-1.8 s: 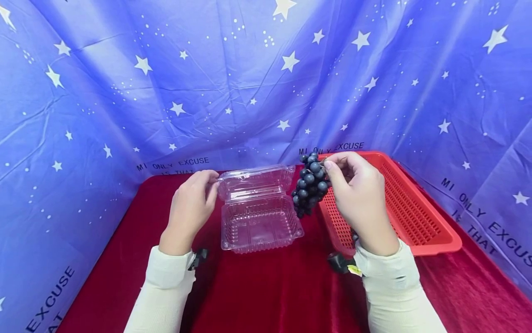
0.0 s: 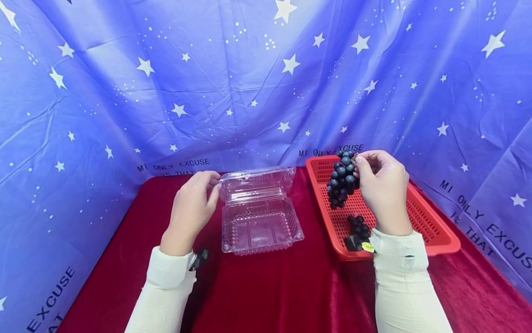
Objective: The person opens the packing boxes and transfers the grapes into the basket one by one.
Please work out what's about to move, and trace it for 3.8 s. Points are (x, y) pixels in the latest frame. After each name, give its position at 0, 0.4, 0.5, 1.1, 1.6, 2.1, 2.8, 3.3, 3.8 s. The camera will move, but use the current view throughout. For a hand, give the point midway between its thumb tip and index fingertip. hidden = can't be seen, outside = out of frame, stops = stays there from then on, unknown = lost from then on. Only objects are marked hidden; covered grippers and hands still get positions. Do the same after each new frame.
bunch of dark blue-black grapes: (343, 180) (341, 184) (341, 188) (343, 202) (342, 221) stops
right hand: (366, 156) (362, 164) (361, 166) (361, 186) (357, 212) (355, 223) (356, 228) (358, 211) (358, 207)

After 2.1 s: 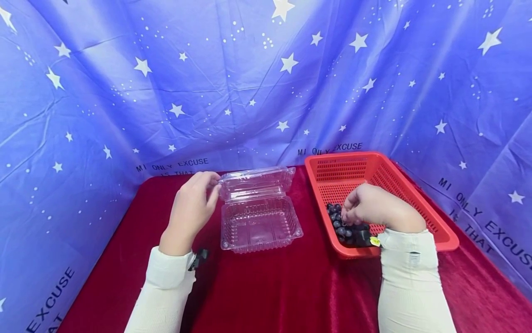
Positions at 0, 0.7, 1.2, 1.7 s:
right hand: (354, 221) (355, 226) (357, 210) (357, 205)

